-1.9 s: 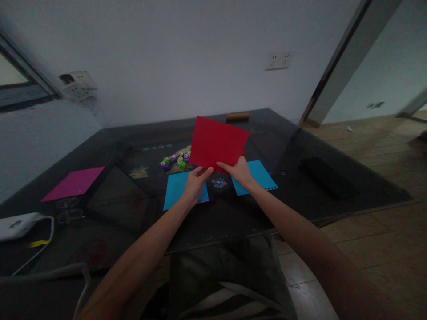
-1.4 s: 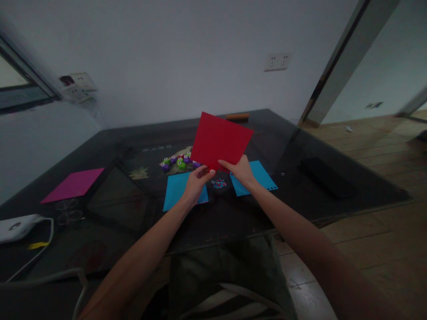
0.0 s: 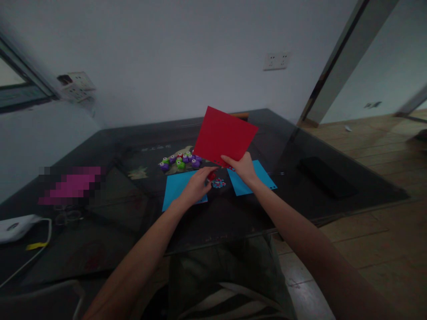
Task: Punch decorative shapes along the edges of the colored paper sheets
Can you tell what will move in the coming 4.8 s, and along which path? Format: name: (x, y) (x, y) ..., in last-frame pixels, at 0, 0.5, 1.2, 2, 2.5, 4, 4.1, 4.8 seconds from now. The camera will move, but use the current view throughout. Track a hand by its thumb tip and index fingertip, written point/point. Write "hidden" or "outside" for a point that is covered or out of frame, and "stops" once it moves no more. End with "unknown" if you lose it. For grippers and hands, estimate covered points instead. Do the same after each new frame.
red paper sheet: (225, 139) (233, 133) (258, 134) (265, 134) (268, 134) (240, 158) (242, 158) (248, 162)
red craft punch: (212, 176) (210, 173) (203, 168) (230, 150) stops
left hand: (210, 184)/(219, 169) (209, 180)/(216, 169) (203, 163)/(209, 162) (232, 155)/(231, 153) unknown
right hand: (222, 155)/(225, 150) (230, 148)/(231, 146) (256, 149)/(257, 149) (263, 148)/(263, 149) (265, 147)/(265, 148) (256, 154)/(255, 151) (257, 153)/(257, 150) (262, 153)/(261, 150)

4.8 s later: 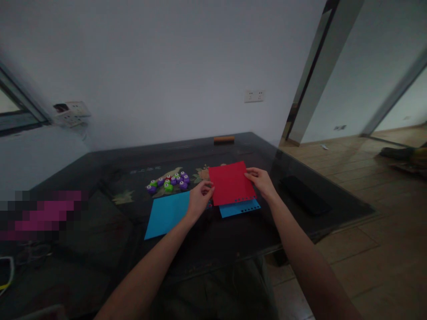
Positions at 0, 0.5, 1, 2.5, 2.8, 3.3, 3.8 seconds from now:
red paper sheet: (232, 183) (236, 194) (237, 196) stops
left hand: (215, 188)/(214, 185) (220, 199)/(222, 200) (220, 201)/(222, 202) (220, 203)/(222, 202) (225, 204)/(226, 198) stops
right hand: (244, 174)/(244, 172) (246, 183)/(247, 181) (246, 186)/(246, 184) (248, 188)/(249, 186) (248, 187)/(249, 184) stops

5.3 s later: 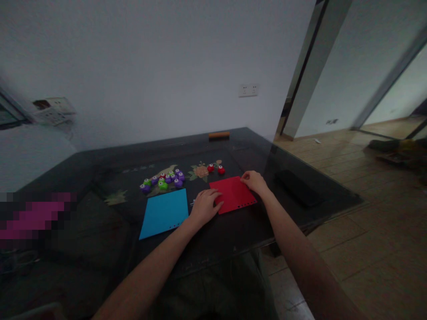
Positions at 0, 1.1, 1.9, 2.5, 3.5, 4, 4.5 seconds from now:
blue paper sheet: (165, 212) (165, 212) (166, 212) (166, 212) (165, 211) (164, 211) (160, 202)
left hand: (222, 202)/(222, 195) (159, 192)/(163, 189) (166, 203)/(164, 193) (166, 204)/(164, 193) (166, 203)/(164, 193) (166, 203)/(163, 193) (154, 187)/(152, 182)
right hand: (242, 180)/(242, 180) (222, 177)/(221, 178) (176, 203)/(181, 188) (177, 204)/(179, 190) (177, 203)/(178, 189) (179, 191)/(180, 191) (179, 183)/(179, 185)

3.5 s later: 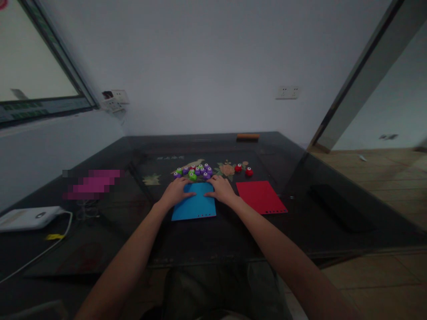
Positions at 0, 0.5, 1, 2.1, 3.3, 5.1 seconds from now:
blue paper sheet: (195, 200) (194, 200) (193, 191) (198, 167) (177, 159) (188, 160)
left hand: (195, 193)/(193, 184) (195, 193)/(193, 183) (188, 176)/(186, 172) (197, 182)/(195, 189) (186, 174)/(186, 180) (196, 177)/(196, 183)
right hand: (205, 195)/(207, 182) (208, 185)/(209, 184) (210, 177)/(209, 178) (213, 173)/(215, 176) unknown

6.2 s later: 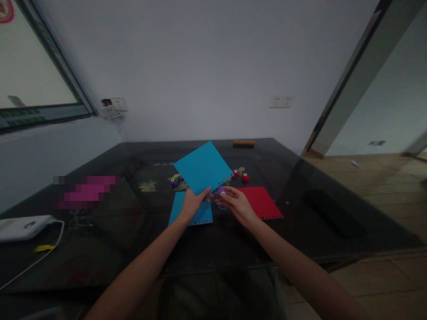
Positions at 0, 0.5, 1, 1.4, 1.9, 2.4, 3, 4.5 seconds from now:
left hand: (211, 187)/(210, 196) (212, 189)/(210, 197) (212, 188)/(210, 198) (212, 189)/(210, 197) (213, 190)/(211, 199) (214, 193)/(214, 195) stops

